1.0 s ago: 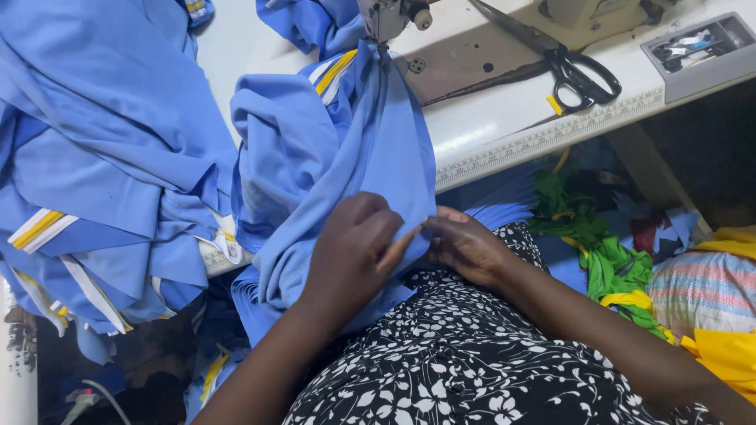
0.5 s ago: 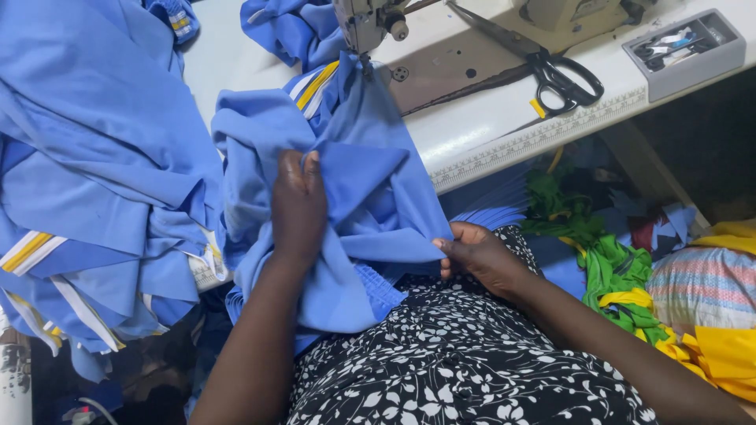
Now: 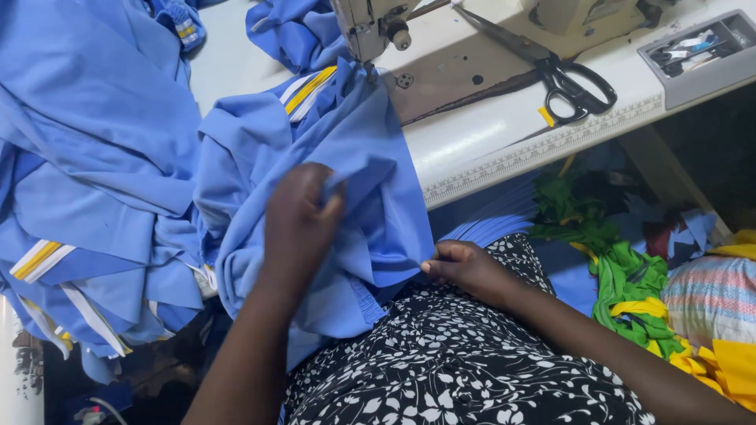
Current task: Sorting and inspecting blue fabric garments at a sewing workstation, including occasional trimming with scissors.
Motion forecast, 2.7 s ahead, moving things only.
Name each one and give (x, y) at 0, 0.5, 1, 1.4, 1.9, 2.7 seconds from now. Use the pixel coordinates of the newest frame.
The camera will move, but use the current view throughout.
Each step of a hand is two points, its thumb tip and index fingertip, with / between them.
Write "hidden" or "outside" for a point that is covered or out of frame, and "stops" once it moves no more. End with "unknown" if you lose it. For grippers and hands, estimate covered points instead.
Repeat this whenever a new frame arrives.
blue garment with yellow and white stripes: (310, 191) (311, 198) (311, 188) (308, 179) (301, 168) (297, 159)
left hand: (345, 189)/(335, 179) (389, 238)/(394, 213) (404, 231)/(417, 199) (395, 205)/(407, 177) (401, 168)/(398, 159) (397, 182)/(402, 172)
right hand: (423, 267)/(425, 267) (417, 235)/(406, 213) (427, 254)/(419, 245) (414, 234)/(407, 220) (401, 187)/(401, 178) (403, 192)/(395, 182)

